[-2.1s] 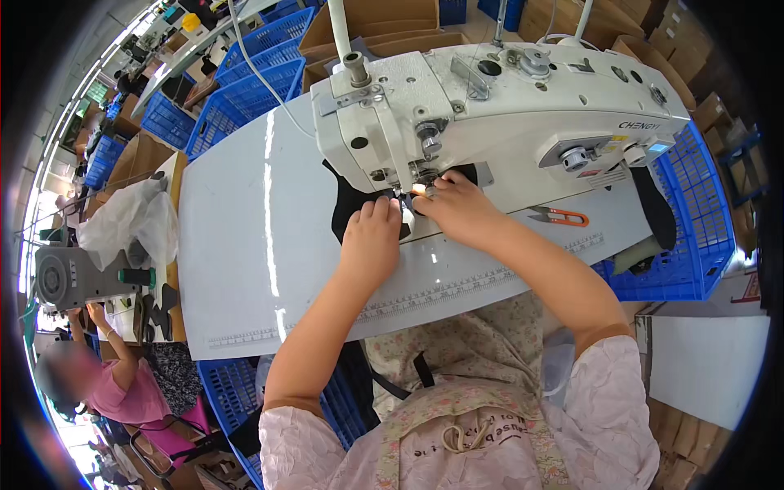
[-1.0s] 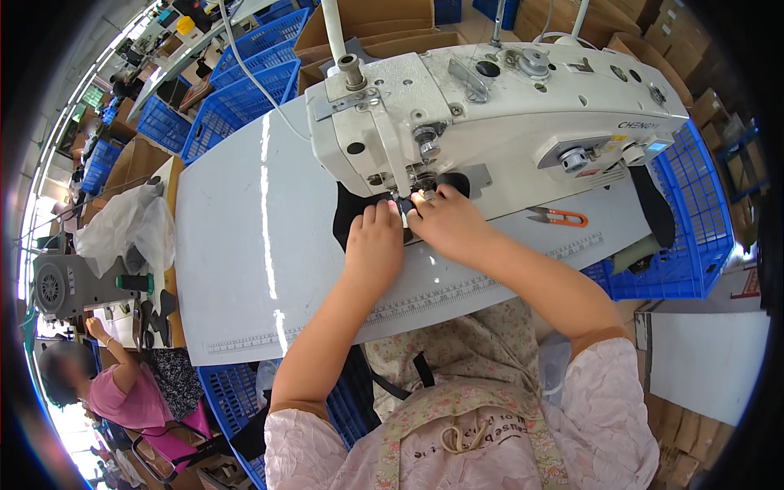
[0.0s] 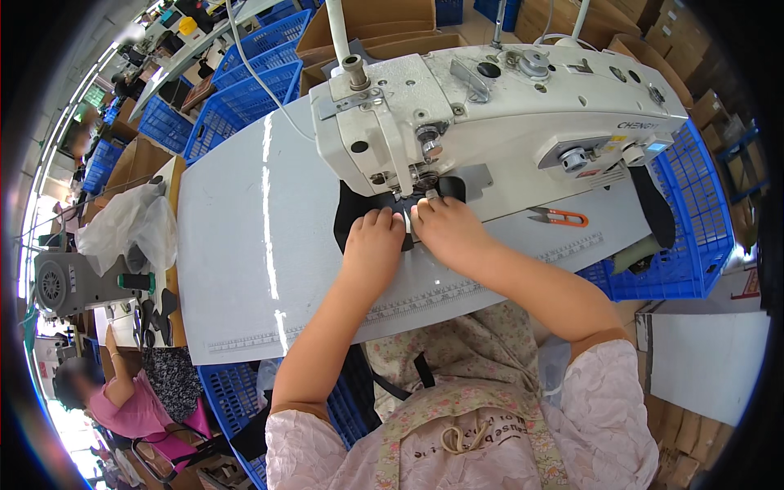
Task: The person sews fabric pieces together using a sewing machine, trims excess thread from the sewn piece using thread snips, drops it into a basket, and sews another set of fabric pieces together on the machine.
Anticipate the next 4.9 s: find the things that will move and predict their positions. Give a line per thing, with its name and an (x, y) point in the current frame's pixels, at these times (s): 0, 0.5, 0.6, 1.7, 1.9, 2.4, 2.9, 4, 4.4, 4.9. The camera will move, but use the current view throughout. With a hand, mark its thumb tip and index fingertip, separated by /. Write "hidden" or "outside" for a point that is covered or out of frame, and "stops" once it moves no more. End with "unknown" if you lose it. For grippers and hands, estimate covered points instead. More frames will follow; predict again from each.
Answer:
black and gray fabric piece: (374, 203) (381, 205) (382, 205) (381, 202) (379, 201) (354, 201) (352, 202) (362, 201) (354, 202) (351, 201)
left hand: (388, 237)/(396, 215) (390, 243)/(399, 231) (389, 243)/(400, 229) (389, 243)/(402, 225) (386, 239)/(399, 224) (385, 231)/(398, 216) (391, 227)/(407, 208) (395, 227)/(406, 214) (394, 224)/(400, 216) (398, 221)/(407, 209)
right hand: (427, 229)/(425, 218) (427, 238)/(430, 232) (429, 240)/(430, 234) (433, 238)/(423, 218) (431, 234)/(419, 214) (426, 233)/(422, 215) (433, 224)/(428, 209) (444, 211)/(445, 206) (436, 220)/(437, 215) (450, 212)/(450, 208)

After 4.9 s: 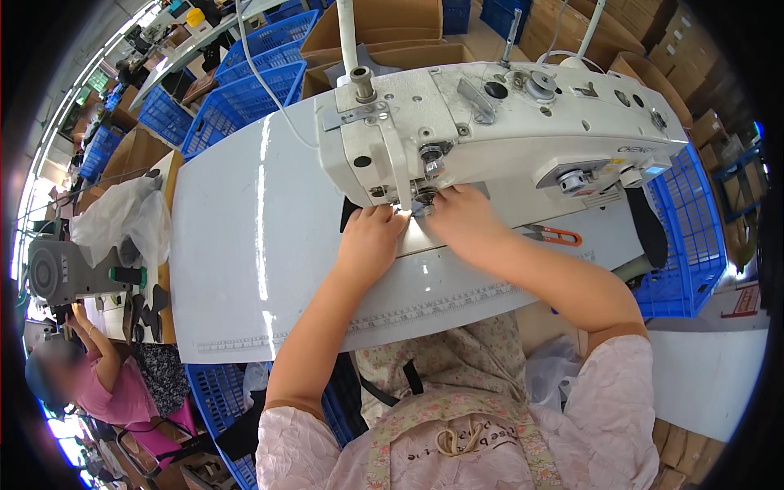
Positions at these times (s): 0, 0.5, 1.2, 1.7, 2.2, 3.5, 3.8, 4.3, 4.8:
black and gray fabric piece: (349, 208) (349, 210) (354, 208) (357, 208) (359, 209) (382, 211) (370, 210) stops
left hand: (394, 231)/(404, 219) (388, 233)/(392, 224) (387, 237)/(390, 224) (387, 237)/(389, 227) (384, 238)/(388, 221) (369, 210)/(379, 199) (372, 232)/(377, 223) (377, 234)/(377, 226) (389, 239)/(388, 237)
right hand: (446, 224)/(446, 221) (436, 233)/(422, 222) (427, 238)/(429, 235) (421, 240)/(421, 235) (410, 238)/(408, 233) (424, 234)/(422, 232) (433, 218)/(430, 215) (432, 224)/(428, 222) (420, 231)/(422, 232)

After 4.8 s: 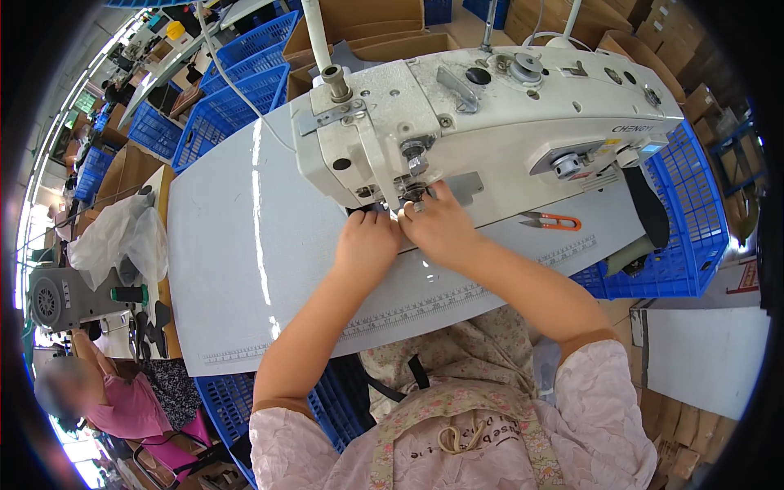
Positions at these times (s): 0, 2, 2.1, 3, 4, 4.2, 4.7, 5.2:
left hand: (383, 237)/(383, 235) (383, 238)/(385, 226) (383, 239)/(385, 227) (377, 232)/(381, 219) (372, 228)/(375, 219) stops
right hand: (414, 226)/(417, 227) (408, 226)/(407, 221) (409, 227)/(408, 222) (417, 225)/(406, 214) (419, 219)/(415, 215) (417, 219)/(411, 213) (413, 219)/(398, 207) (413, 223)/(400, 213)

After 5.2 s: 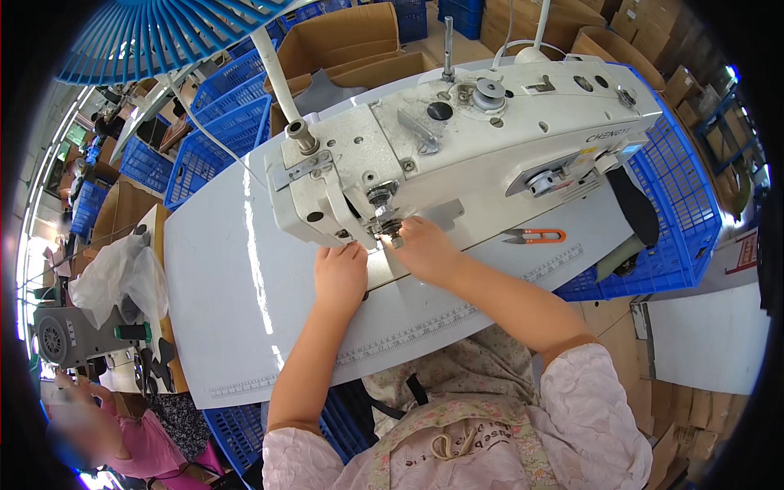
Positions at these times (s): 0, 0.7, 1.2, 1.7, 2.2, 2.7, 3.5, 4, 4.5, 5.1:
black and gray fabric piece: hidden hidden (285, 253) (281, 255) (281, 254) (282, 255) (267, 266) (297, 380) (340, 404) (375, 393)
orange thread snips: (537, 236) (537, 236) (515, 243) (361, 270) (343, 268) (340, 268) (356, 289) (357, 365) (414, 440) (454, 371)
left hand: (360, 257)/(360, 252) (346, 260)/(346, 247) (321, 298)/(319, 279) (325, 286)/(321, 271) (324, 284)/(320, 271) (324, 284)/(320, 271) (293, 301)/(290, 284) (246, 403)/(248, 365) (308, 436)/(308, 378) (305, 420)/(317, 380)
right hand: (398, 251)/(385, 242) (506, 241)/(493, 223) (536, 248)/(539, 238) (391, 275)/(392, 264) (366, 271)/(364, 252) (360, 270)/(357, 253) (385, 284)/(378, 266) (350, 326)/(336, 304) (373, 357)/(362, 325) (433, 325)/(418, 325)

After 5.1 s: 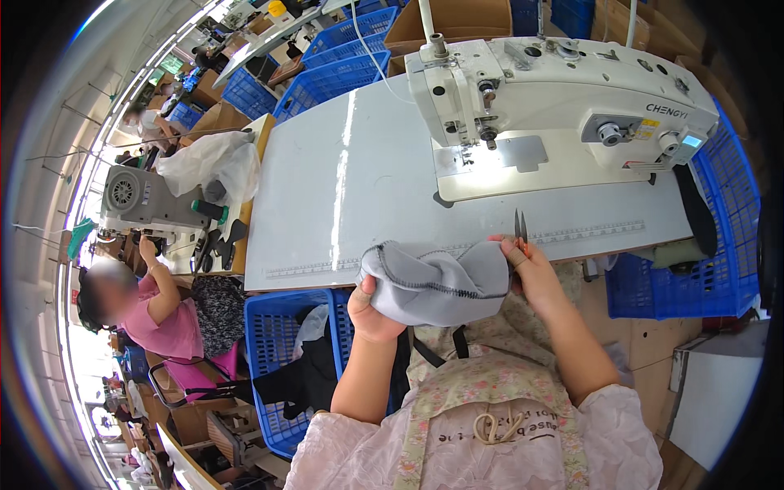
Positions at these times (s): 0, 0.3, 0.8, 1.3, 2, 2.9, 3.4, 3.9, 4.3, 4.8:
black and gray fabric piece: (435, 284) (431, 280) (421, 280) (415, 278) (413, 284) (417, 280) stops
orange thread snips: (522, 233) (523, 238) (504, 242) (503, 277) (503, 286) (503, 283) (497, 314) (509, 260) (511, 270) (505, 255)
left hand: (362, 283)/(389, 250) (352, 277)/(376, 245) (347, 274)/(366, 246) (352, 276)/(373, 248) (368, 298)/(387, 256) (354, 281)/(375, 252) stops
right hand: (505, 240)/(490, 242) (507, 244)/(491, 249) (502, 249)/(500, 234) (469, 283)/(474, 270) (476, 287)/(481, 278) (472, 284)/(500, 290) (486, 293)/(485, 280) (478, 273)/(481, 275) (474, 282)/(482, 277) (478, 274)/(483, 274)

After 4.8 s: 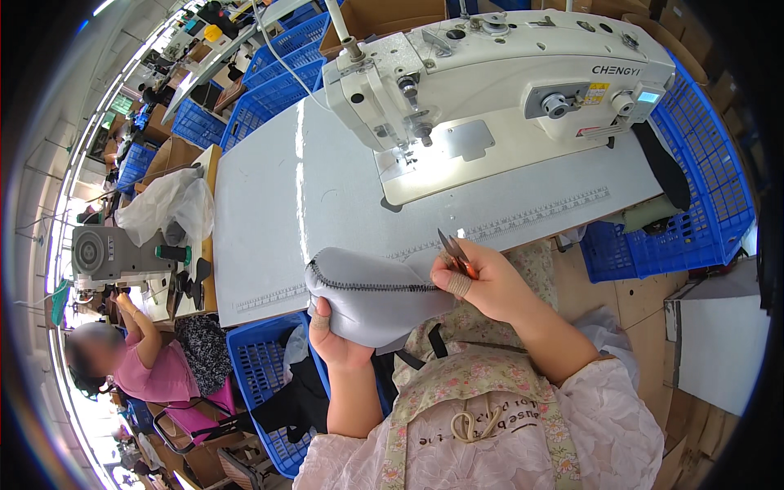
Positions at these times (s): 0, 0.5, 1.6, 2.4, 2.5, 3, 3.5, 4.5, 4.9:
black and gray fabric piece: (374, 294) (375, 295) (381, 308) (386, 309) (386, 309) (389, 309) (395, 310) (406, 313) (409, 319)
orange thread snips: (457, 255) (458, 261) (424, 273) (429, 284) (430, 284) (431, 287) (438, 291) (437, 289) (444, 292)
right hand: (432, 280)/(438, 279) (431, 285)/(439, 283) (420, 300)/(404, 244) (431, 303)/(411, 262) (432, 303)/(412, 262) (441, 303)/(419, 267) (442, 310)/(415, 276) (452, 303)/(420, 274) (450, 319)/(412, 286)

